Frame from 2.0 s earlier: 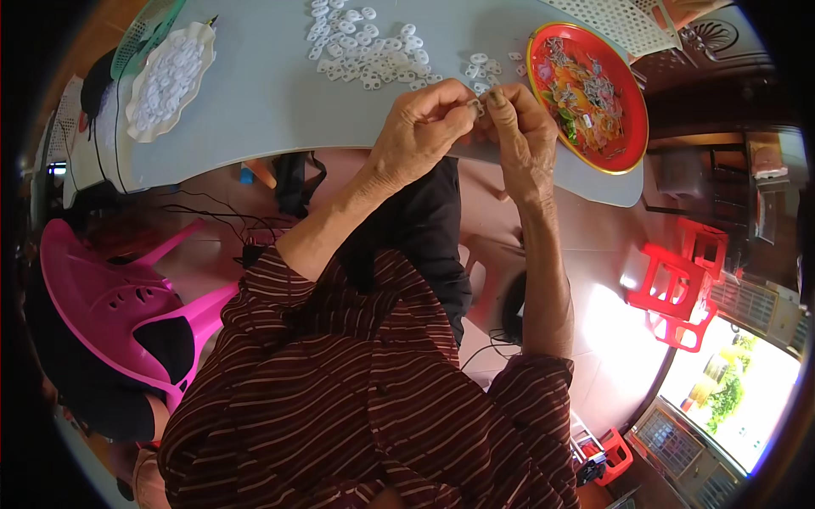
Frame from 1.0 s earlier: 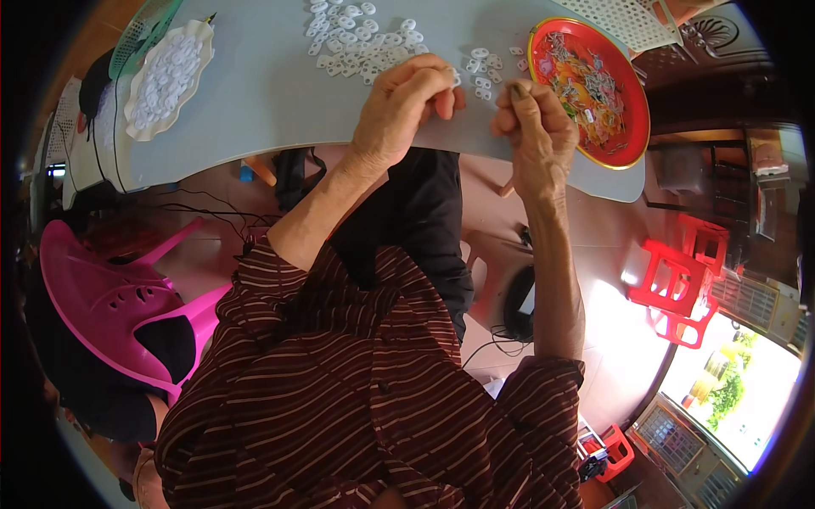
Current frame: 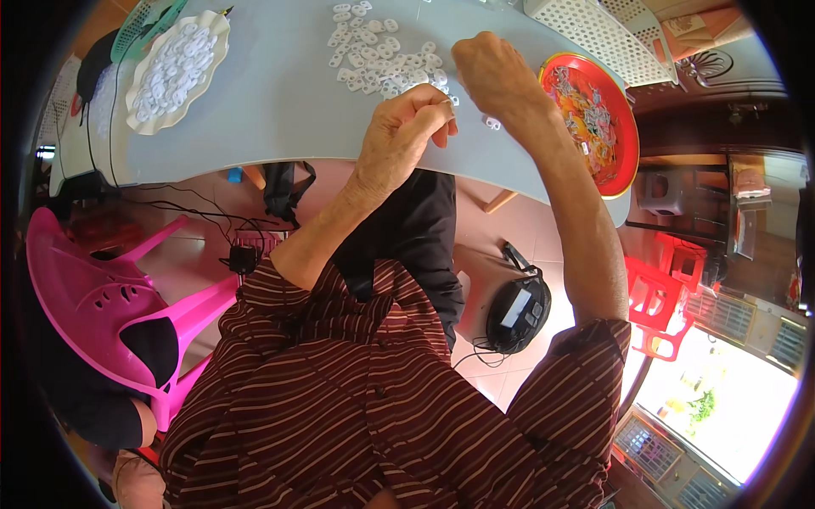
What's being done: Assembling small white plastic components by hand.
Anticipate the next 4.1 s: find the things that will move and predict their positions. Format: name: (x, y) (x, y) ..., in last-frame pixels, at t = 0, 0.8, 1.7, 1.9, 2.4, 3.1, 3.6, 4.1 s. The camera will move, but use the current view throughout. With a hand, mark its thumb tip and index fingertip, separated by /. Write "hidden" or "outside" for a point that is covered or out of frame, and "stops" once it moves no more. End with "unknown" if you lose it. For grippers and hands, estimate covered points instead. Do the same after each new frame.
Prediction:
white oval plastic base with holes: (452, 101) (482, 119) (486, 129) (485, 129) (486, 123) (489, 127) (487, 122) (500, 121)
left hand: (443, 108)/(450, 123) (476, 123)/(474, 126) (480, 128)/(474, 138) (481, 129)/(475, 141) (482, 132)/(476, 135) (484, 128)/(480, 130) (485, 126)/(480, 133) (494, 77)/(479, 69)
right hand: (471, 65)/(468, 63) (500, 117)/(500, 107) (497, 127)/(499, 116) (498, 128)/(493, 125) (496, 120)/(489, 129) (514, 119)/(498, 128) (496, 123)/(489, 127) (500, 127)/(495, 122)

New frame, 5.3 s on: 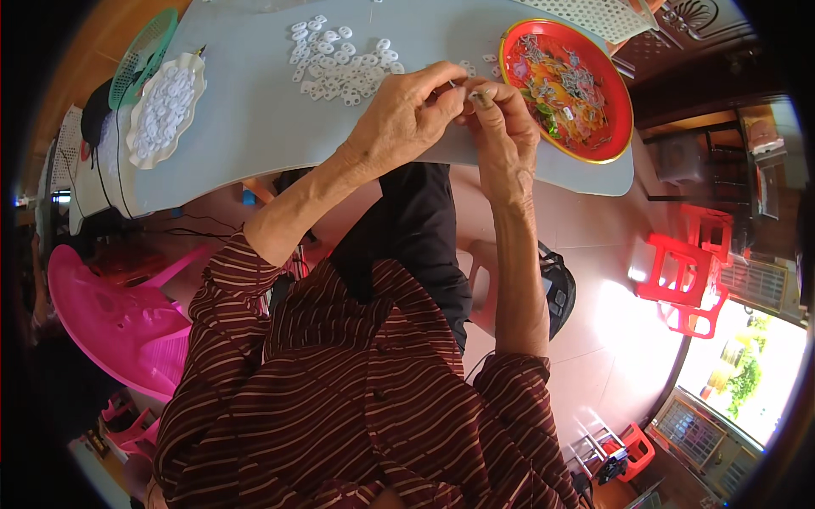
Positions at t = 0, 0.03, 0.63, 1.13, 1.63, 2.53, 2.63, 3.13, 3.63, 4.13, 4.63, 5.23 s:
white oval plastic base with holes: (475, 95) (477, 96) (481, 93) (467, 92) (458, 95) (463, 93) (465, 90) (469, 89) (468, 89) (447, 109) (445, 115) (441, 121)
white oval plastic cap: (453, 84) (454, 83) (457, 83) (460, 84) (457, 87) (463, 83) (465, 84) (469, 85) (468, 85) (447, 108) (445, 114) (441, 120)
left hand: (452, 93)/(462, 80) (452, 92)/(462, 78) (447, 90)/(452, 88) (454, 80)/(459, 88) (449, 72)/(451, 88) (462, 80)/(456, 89) (461, 82)/(453, 90) (459, 85)/(452, 96) (459, 85)/(450, 93) (440, 107)/(428, 107) (433, 110)/(425, 112) (431, 114)/(428, 112)
right hand: (487, 96)/(477, 94) (488, 96)/(478, 94) (488, 95)/(480, 89) (473, 100)/(472, 90) (464, 102)/(473, 87) (469, 101)/(480, 80) (469, 102)/(480, 81) (476, 99)/(483, 78) (474, 99)/(482, 81) (432, 126)/(447, 97) (438, 129)/(450, 107) (433, 130)/(447, 115)

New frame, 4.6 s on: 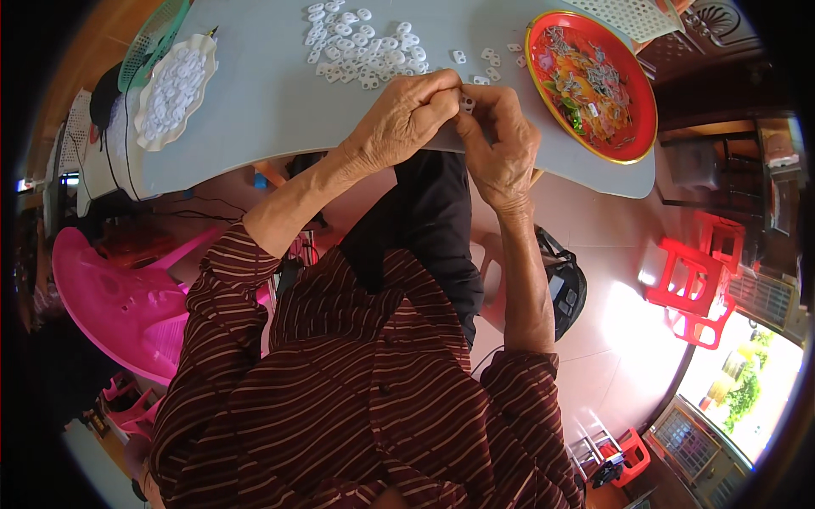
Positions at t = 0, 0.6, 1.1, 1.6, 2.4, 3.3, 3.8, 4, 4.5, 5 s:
white oval plastic base with holes: hidden hidden hidden hidden (443, 71) (456, 67) (482, 75) (475, 80) (475, 86) (494, 101)
left hand: (454, 97)/(446, 99) (451, 101)/(448, 100) (450, 101)/(448, 105) (455, 86)/(446, 104) (421, 69)/(431, 100) (435, 56)/(452, 72) (473, 78)/(472, 78) (472, 84)/(471, 84) (460, 77)/(476, 88) (476, 91)/(488, 96)
right hand: (458, 117)/(471, 95) (453, 118)/(469, 103) (455, 117)/(468, 102) (463, 103)/(471, 86) (480, 57)/(481, 51) (469, 67)/(469, 63) (493, 83)/(481, 82) (493, 73)/(485, 71) (484, 80)/(475, 79) (575, 60)/(571, 56)

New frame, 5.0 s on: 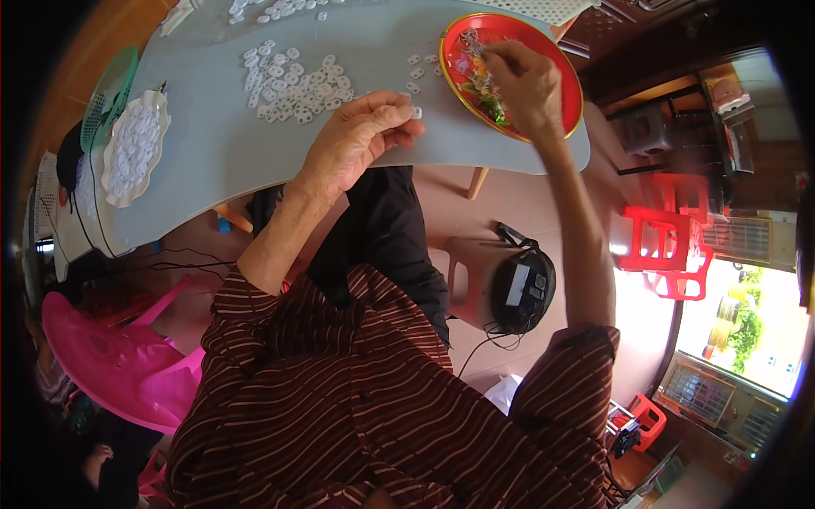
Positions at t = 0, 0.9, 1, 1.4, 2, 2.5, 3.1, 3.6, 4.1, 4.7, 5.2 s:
white oval plastic base with holes: (416, 112) (419, 114) (417, 114) (403, 106) (397, 115) (398, 117) (398, 122) stops
small gray insert: hidden hidden hidden (455, 65) (405, 101) (403, 105) (401, 114) (401, 121) hidden hidden hidden
left hand: (398, 107)/(410, 109) (406, 109)/(414, 114) (405, 110)/(412, 112) (395, 107)/(403, 110) (389, 115)/(393, 119) (390, 118)/(395, 122) (392, 121)/(395, 127) (394, 128)/(395, 134) (395, 129)/(392, 132) (395, 126)/(394, 129) (345, 70)/(342, 68)
right hand: (490, 57)/(487, 54) (496, 67)/(499, 61) (494, 69)/(500, 61) (463, 68)/(463, 62) (409, 99)/(406, 101) (410, 100)/(418, 77) (406, 109)/(412, 80) (409, 116)/(406, 117) (406, 103)/(408, 113) (403, 117)/(412, 120) (404, 128)/(406, 123)

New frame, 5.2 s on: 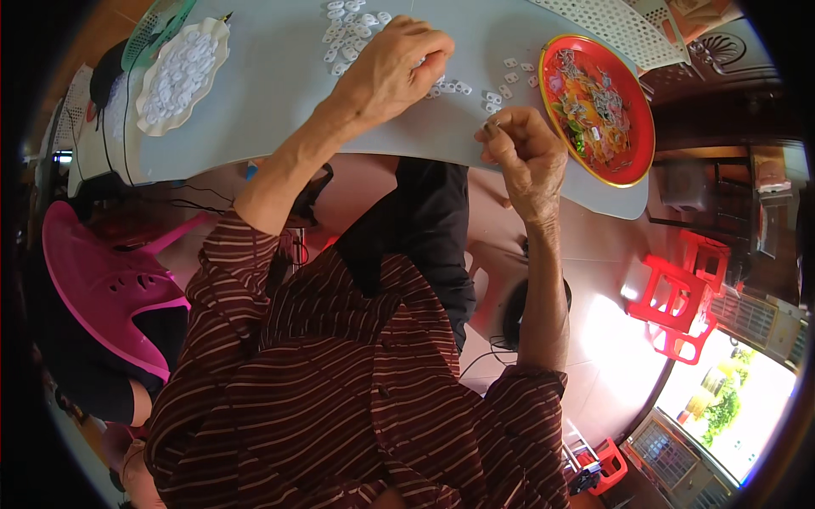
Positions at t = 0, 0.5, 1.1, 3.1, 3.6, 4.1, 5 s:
white oval plastic base with holes: (488, 126) (480, 124) (485, 120) (497, 101) (506, 98) (493, 105) (497, 112)
white oval plastic cap: hidden (437, 62) (464, 60) (497, 85) (509, 94) (494, 103) (497, 111)
left hand: (444, 52)/(441, 48) (435, 73)/(447, 59) (458, 66)/(455, 56) (498, 82)/(492, 97) (507, 90)/(491, 102) (484, 102)/(483, 98) (481, 121)/(493, 107)
right hand: (490, 130)/(491, 126) (479, 130)/(485, 123) (485, 127)/(487, 123) (505, 111)/(513, 95) (514, 111)/(521, 95) (482, 120)/(499, 93) (490, 124)/(502, 114)

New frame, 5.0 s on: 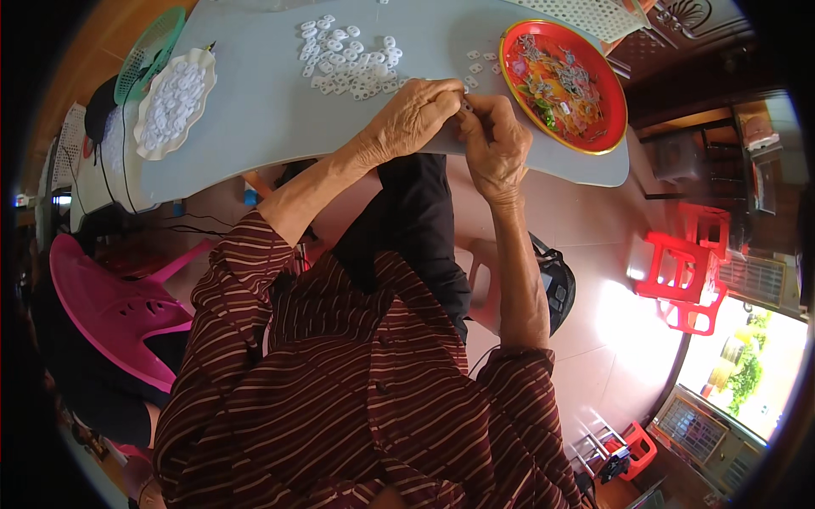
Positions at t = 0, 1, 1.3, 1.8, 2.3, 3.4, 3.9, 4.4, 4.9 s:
white oval plastic base with holes: (465, 103) (440, 60) (432, 46) stops
white oval plastic cap: (465, 102) (440, 60) (432, 46) stops
left hand: (451, 113)/(459, 98) (435, 86)/(434, 118) (437, 87)/(435, 121) (438, 85)/(439, 117) (435, 79)/(437, 108) (437, 75)/(446, 85) (446, 85)/(449, 97) (444, 88)/(449, 90) (423, 82)/(435, 87)
right hand: (459, 114)/(469, 104) (442, 11)/(428, 3) (451, 39)/(438, 39) (486, 56)/(482, 52) (466, 66)/(466, 64) (458, 82)/(456, 79) (529, 62)/(526, 58) (547, 58)/(549, 58) (466, 93)/(458, 87)

